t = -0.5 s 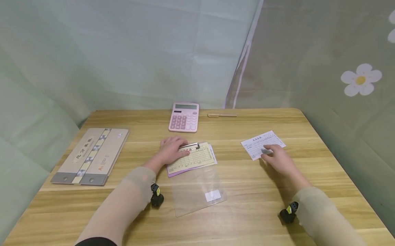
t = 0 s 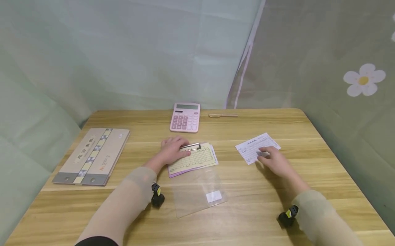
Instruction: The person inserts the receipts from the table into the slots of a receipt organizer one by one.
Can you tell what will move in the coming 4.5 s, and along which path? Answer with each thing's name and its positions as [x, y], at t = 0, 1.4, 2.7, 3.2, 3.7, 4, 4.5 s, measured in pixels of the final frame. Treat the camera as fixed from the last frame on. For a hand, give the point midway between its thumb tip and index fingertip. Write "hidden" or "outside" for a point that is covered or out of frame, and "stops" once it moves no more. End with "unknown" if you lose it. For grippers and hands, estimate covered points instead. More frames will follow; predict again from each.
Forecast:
white paper receipt: [257, 148] [248, 155] [244, 156] [230, 143] [207, 166] [196, 170] [191, 168]
right hand: [253, 153] [258, 149] [246, 141] [236, 130] [213, 155] [204, 160] [200, 162]

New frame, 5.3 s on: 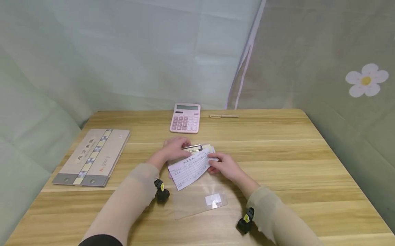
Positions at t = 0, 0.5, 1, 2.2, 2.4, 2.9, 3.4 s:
white paper receipt: [191, 169] [192, 168] [192, 169] [191, 164] [192, 161] stops

